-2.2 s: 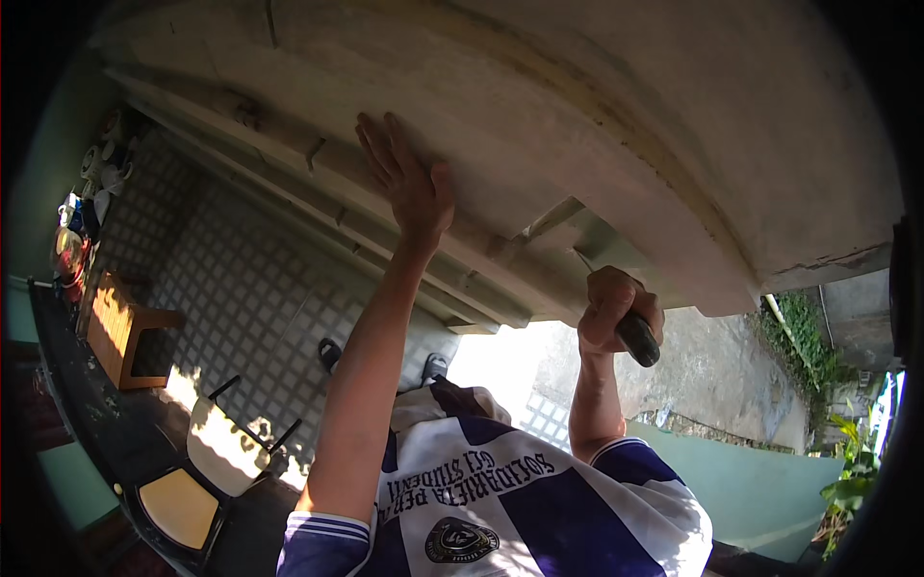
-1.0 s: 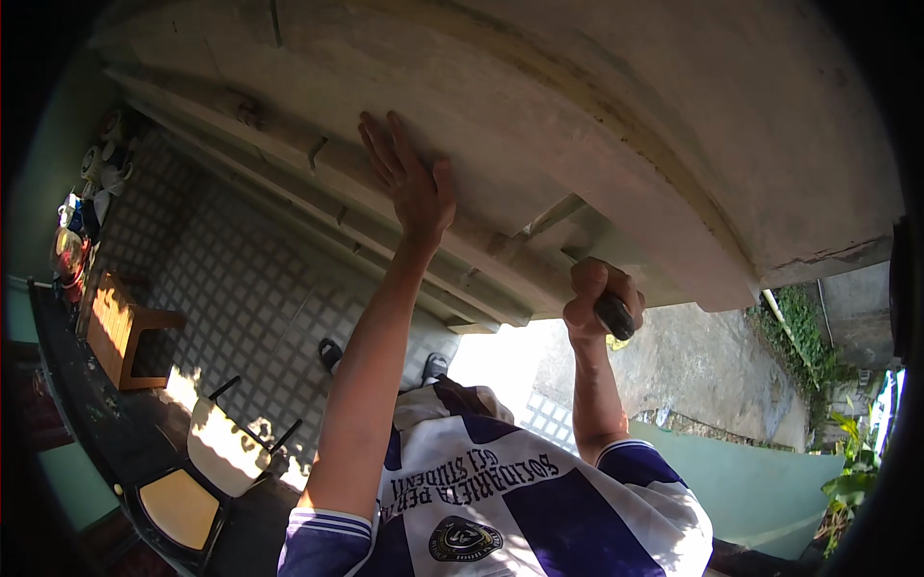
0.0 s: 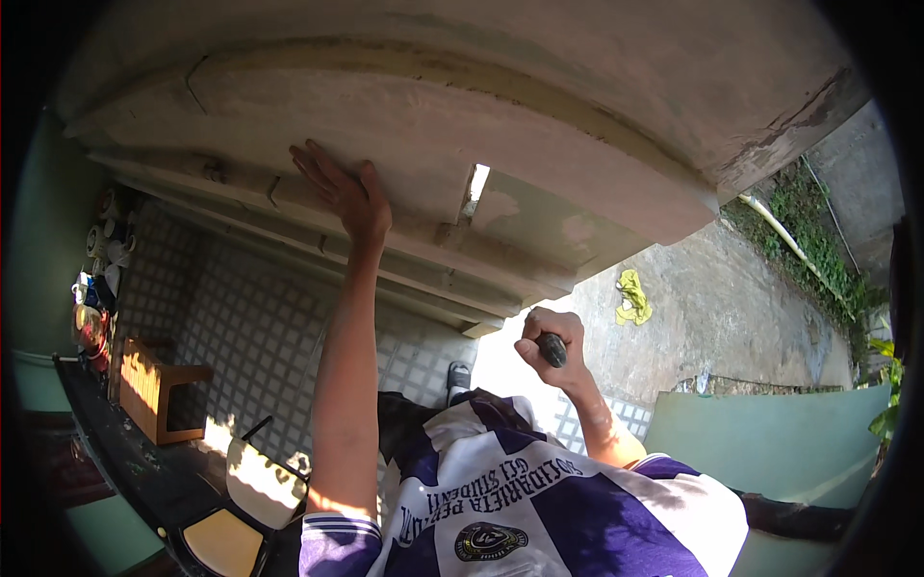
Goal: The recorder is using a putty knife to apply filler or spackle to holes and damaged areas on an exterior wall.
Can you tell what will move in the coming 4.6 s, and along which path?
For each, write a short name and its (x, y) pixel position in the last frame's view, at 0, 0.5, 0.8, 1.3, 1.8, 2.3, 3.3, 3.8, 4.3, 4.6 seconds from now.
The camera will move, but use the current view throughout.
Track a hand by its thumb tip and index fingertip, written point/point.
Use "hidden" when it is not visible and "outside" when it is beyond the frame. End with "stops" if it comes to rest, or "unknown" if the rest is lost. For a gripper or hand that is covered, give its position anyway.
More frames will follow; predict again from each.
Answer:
putty knife with black and yellow handle: (550, 346) (574, 319) (627, 329) (659, 303) (666, 328) (651, 301) (652, 323) (662, 335) (648, 323) (659, 331)
right hand: (511, 349)/(538, 345) (541, 334)/(553, 314) (600, 320)/(598, 336) (640, 272)/(628, 285) (659, 293)/(640, 301) (626, 271)/(620, 284) (628, 293)/(626, 305) (630, 307)/(628, 314) (616, 291)/(620, 305) (633, 306)/(633, 316)

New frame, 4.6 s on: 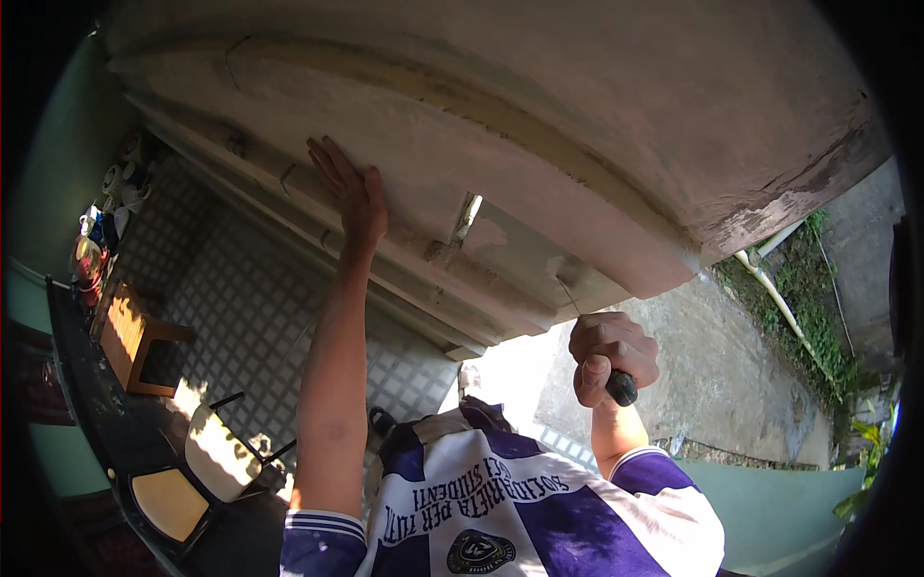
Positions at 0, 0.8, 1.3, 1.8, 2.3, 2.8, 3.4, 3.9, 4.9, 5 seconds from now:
putty knife with black and yellow handle: (618, 384) (614, 370) (628, 394) (626, 393) (621, 385) (627, 379) (611, 380) (611, 416) (630, 404) (617, 381)
right hand: (593, 354)/(596, 364) (574, 337)/(582, 356) (598, 361)/(599, 373) (594, 359)/(598, 373) (595, 350)/(594, 367) (593, 346)/(594, 359) (583, 347)/(589, 362) (582, 383)/(590, 390) (594, 371)/(609, 386) (581, 351)/(598, 369)

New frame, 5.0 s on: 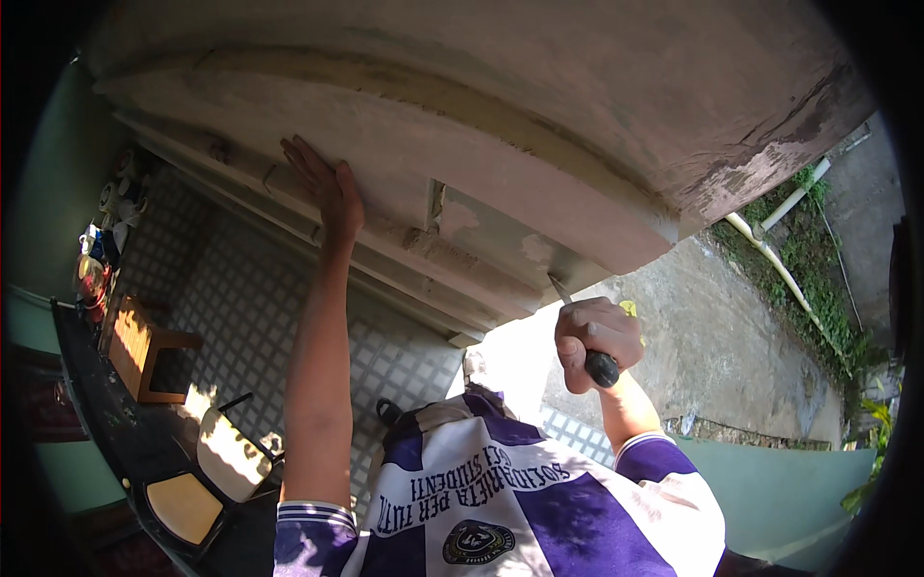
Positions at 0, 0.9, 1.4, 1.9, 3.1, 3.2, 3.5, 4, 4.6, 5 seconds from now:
putty knife with black and yellow handle: (598, 364) (577, 403) (549, 338) (536, 292) (482, 313) (475, 290) (467, 304) (497, 303) (490, 289) (482, 278)
right hand: (557, 333)/(578, 351) (545, 393)/(574, 380) (508, 331)/(540, 313) (481, 249)/(496, 272) (443, 265)/(459, 287) (440, 261)/(456, 283) (431, 258)/(449, 283) (452, 244)/(468, 268) stops

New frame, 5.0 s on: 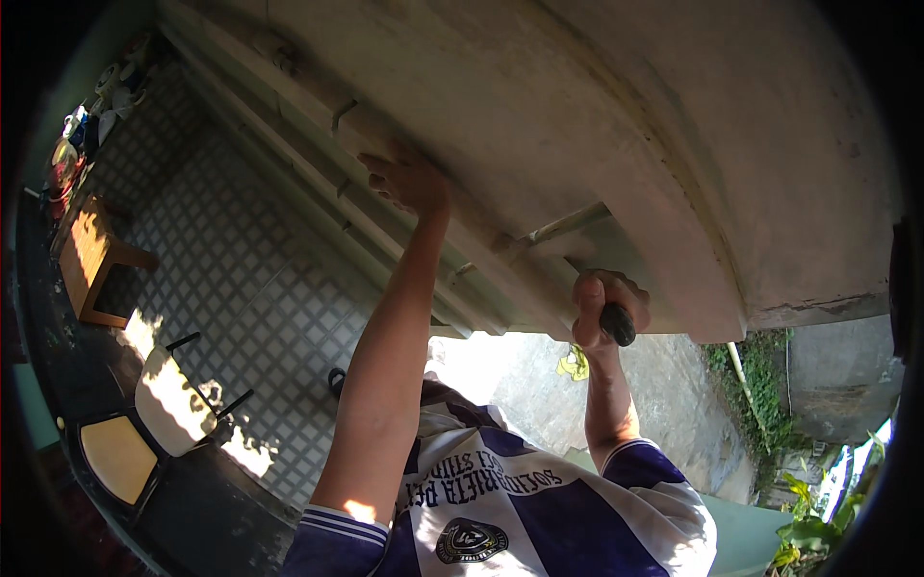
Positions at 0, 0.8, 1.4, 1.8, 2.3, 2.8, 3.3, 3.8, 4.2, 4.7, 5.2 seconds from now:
putty knife with black and yellow handle: (615, 320) (613, 317) (613, 330) (615, 346) (602, 372) (607, 411) (627, 402) (628, 391) (624, 391) (614, 394) (611, 398)
left hand: (395, 143)/(359, 161) (396, 143)/(360, 161) (397, 141)/(362, 160) (397, 141)/(363, 161) (389, 142)/(356, 160) (380, 136)/(346, 150) (491, 282)/(463, 245) (539, 282)/(482, 249) (550, 279)/(501, 244) (530, 276)/(475, 240) (551, 271)/(502, 239)
right hand: (605, 285)/(600, 308) (590, 279)/(588, 299) (586, 279)/(583, 300) (587, 284)/(583, 302) (586, 388)/(585, 354) (591, 396)/(591, 397) (612, 392)/(604, 394) (615, 382)/(607, 385) (610, 383)/(604, 384) (598, 387)/(593, 388) (595, 390)/(592, 393)

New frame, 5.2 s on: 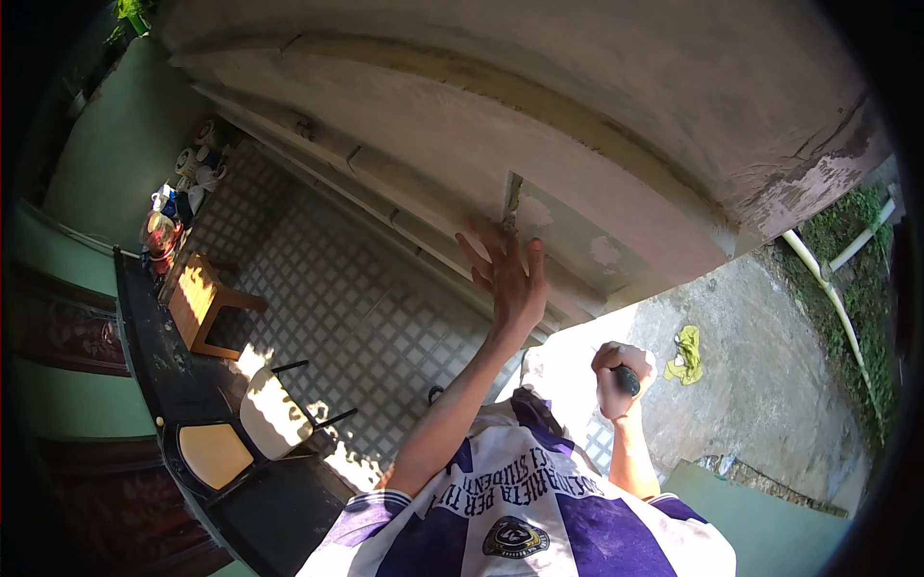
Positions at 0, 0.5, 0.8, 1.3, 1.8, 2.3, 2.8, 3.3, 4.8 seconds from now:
putty knife with black and yellow handle: (625, 378) (624, 371) (620, 368) (618, 366) (600, 368) (587, 387) (592, 397) (567, 392) (567, 372)
left hand: (542, 246)/(502, 228) (533, 261)/(503, 243) (559, 260)/(512, 238) (519, 241)/(486, 222) (534, 244)/(505, 222) (532, 239)/(506, 220) (540, 237)/(517, 209) (529, 251)/(512, 222) (392, 152)/(359, 176)
right hand: (598, 367)/(604, 374) (595, 360)/(604, 368) (590, 357)/(600, 364) (589, 358)/(599, 364) (571, 360)/(585, 366) (556, 380)/(571, 385) (560, 389)/(576, 394) (538, 387)/(554, 391) (508, 338)/(548, 354)

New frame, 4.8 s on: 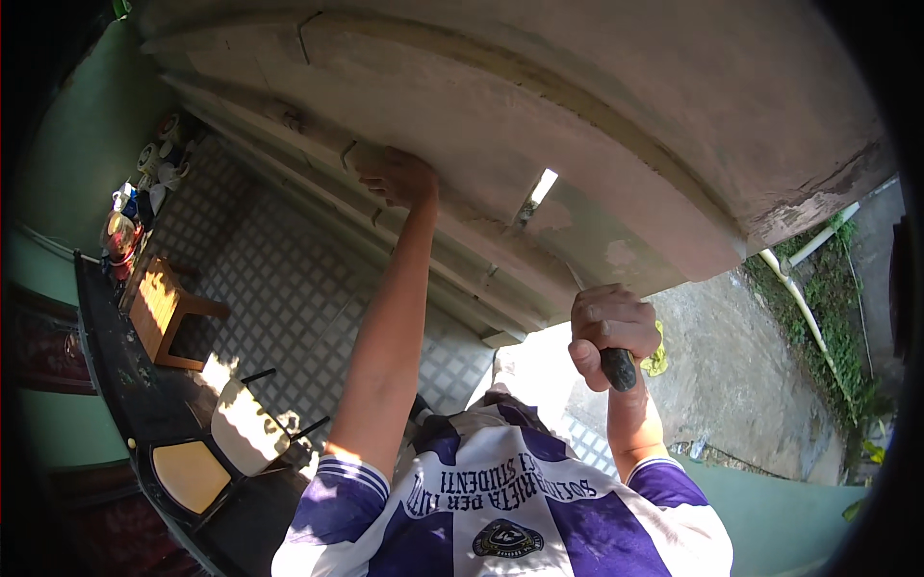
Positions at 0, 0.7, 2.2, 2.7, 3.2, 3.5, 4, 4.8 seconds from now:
putty knife with black and yellow handle: (615, 362) (583, 296) (579, 332) (582, 328) (583, 318) (569, 297) (562, 278) (556, 324)
left hand: (396, 147)/(357, 170) (383, 156)/(356, 171) stops
right hand: (563, 335)/(591, 348) (550, 277)/(573, 297) (549, 288)/(573, 309) (544, 279)/(566, 300) (543, 269)/(563, 289) (535, 272)/(558, 290) (535, 274)/(557, 293) (528, 289)/(552, 305)

